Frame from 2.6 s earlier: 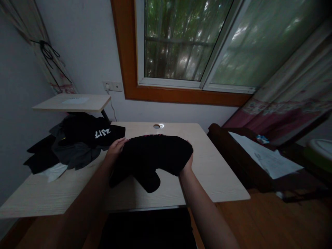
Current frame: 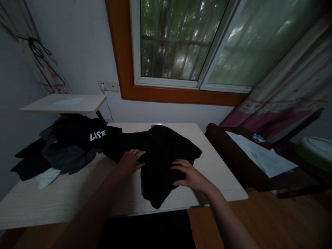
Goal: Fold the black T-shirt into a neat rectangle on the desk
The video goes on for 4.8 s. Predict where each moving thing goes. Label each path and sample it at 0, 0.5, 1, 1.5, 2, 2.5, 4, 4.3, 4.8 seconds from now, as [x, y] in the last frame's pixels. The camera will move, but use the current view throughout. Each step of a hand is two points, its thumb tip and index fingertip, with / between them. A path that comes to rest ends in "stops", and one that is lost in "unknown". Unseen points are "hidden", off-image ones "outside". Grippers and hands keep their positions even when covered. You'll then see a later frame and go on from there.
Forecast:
black T-shirt with pink lettering: [158, 156] [155, 156] [153, 158] [155, 157] [163, 158] [154, 159] [152, 174] [154, 168] [154, 168]
left hand: [143, 164]/[145, 153] [127, 149]/[130, 148] [128, 169]/[133, 168] [145, 187]/[153, 172] [111, 152]/[117, 145] [119, 147]/[119, 141] [95, 150]/[91, 145] unknown
right hand: [175, 183]/[171, 169] [167, 171]/[166, 169] [190, 175]/[181, 163] [194, 162]/[188, 157] [221, 144]/[213, 142] [185, 153]/[187, 144] [184, 157]/[178, 154] [193, 142]/[193, 134] [184, 166]/[187, 160]

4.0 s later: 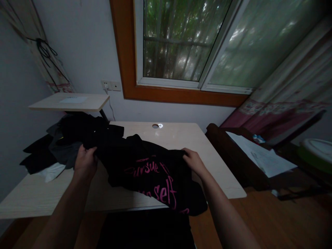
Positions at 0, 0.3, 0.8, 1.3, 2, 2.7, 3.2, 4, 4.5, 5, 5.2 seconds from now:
black T-shirt with pink lettering: [153, 170] [155, 165] [155, 165] [155, 166] [153, 152] [145, 137] [144, 137] [152, 152] [154, 165] stops
right hand: [184, 155]/[178, 152] [193, 140]/[193, 133] [184, 163]/[187, 159] [187, 175]/[181, 171] [185, 138]/[186, 137] [169, 154]/[172, 151] [159, 155]/[161, 152] [224, 148]/[224, 150] [206, 149]/[204, 150] [183, 149]/[181, 143] [187, 154]/[182, 149]

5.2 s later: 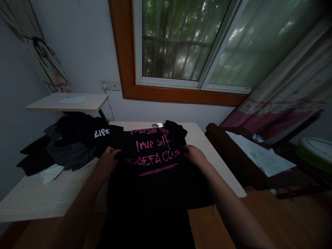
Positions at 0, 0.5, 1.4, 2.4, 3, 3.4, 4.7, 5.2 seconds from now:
black T-shirt with pink lettering: [154, 167] [155, 174] [155, 175] [148, 188] [150, 185] stops
black garment with white Life lettering: [91, 130] [91, 130] [91, 130] [89, 128] [83, 127] [67, 127] [62, 131] [62, 131]
left hand: [114, 160]/[121, 151] [116, 176]/[118, 179] [128, 155]/[126, 155] [112, 142]/[115, 133] [93, 130]/[90, 124] [61, 124]/[52, 114] [132, 154]/[129, 151] [127, 163]/[125, 158]
right hand: [187, 154]/[182, 149] [200, 177]/[197, 173] [177, 147]/[178, 144] [172, 161]/[174, 157] [172, 154]/[175, 152] [173, 154]/[175, 152] [230, 156]/[229, 153] [176, 149]/[172, 149]

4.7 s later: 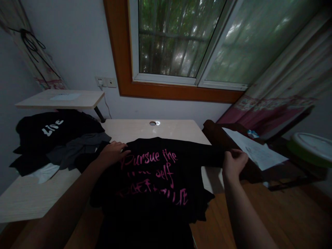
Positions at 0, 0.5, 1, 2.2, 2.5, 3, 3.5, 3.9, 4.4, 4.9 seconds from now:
left hand: [130, 152]/[127, 149] [125, 160]/[123, 155] [113, 142]/[110, 142] [138, 136]/[139, 134] [140, 137]/[137, 131] [131, 135]/[129, 130] [127, 139]/[130, 138] [124, 147]/[127, 142] [125, 149]/[127, 143] [140, 157]/[144, 148]
right hand: [227, 152]/[225, 148] [174, 146]/[170, 145] [173, 142]/[171, 142] [162, 133]/[163, 130] [158, 136]/[159, 131] [175, 136]/[173, 134] [204, 147]/[203, 144] [205, 148]/[213, 145] [214, 144]/[218, 138] [212, 137]/[212, 131]

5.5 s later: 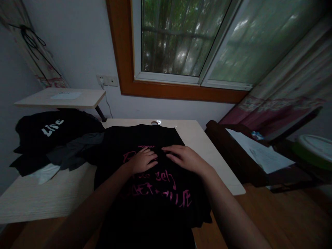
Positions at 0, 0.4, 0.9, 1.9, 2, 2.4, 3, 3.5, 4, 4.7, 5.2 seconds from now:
left hand: [157, 163]/[160, 158] [153, 156]/[153, 154] [155, 150]/[152, 153] [152, 147]/[152, 142] [152, 147]/[152, 141] [156, 152]/[157, 142] [158, 160]/[165, 153] [159, 159]/[164, 152] [158, 160]/[164, 153] [158, 159]/[163, 152] [158, 159]/[165, 149]
right hand: [172, 154]/[163, 148] [195, 156]/[188, 148] [190, 165]/[186, 151] [172, 136]/[167, 129] [173, 135]/[168, 129] [180, 128]/[177, 127] [184, 146]/[183, 145] [188, 163]/[187, 160] [199, 165]/[197, 162] [177, 161]/[174, 160] [181, 160]/[177, 160]

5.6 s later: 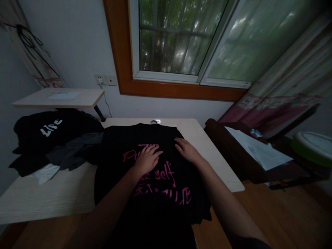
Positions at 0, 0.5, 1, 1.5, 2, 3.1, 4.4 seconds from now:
black T-shirt with pink lettering: [151, 176] [152, 176] [152, 176] [151, 175] [151, 168] stops
left hand: [158, 158]/[163, 152] [157, 156]/[160, 145] [127, 140]/[126, 135] [127, 135]/[126, 130] [130, 130]/[128, 125] [129, 146]/[130, 139] [132, 135]/[129, 129]
right hand: [176, 145]/[173, 140] [171, 138]/[172, 132] [178, 137]/[177, 133] [182, 133]/[179, 130] [181, 129]/[178, 126] [187, 136]/[186, 130] [175, 135]/[174, 131]

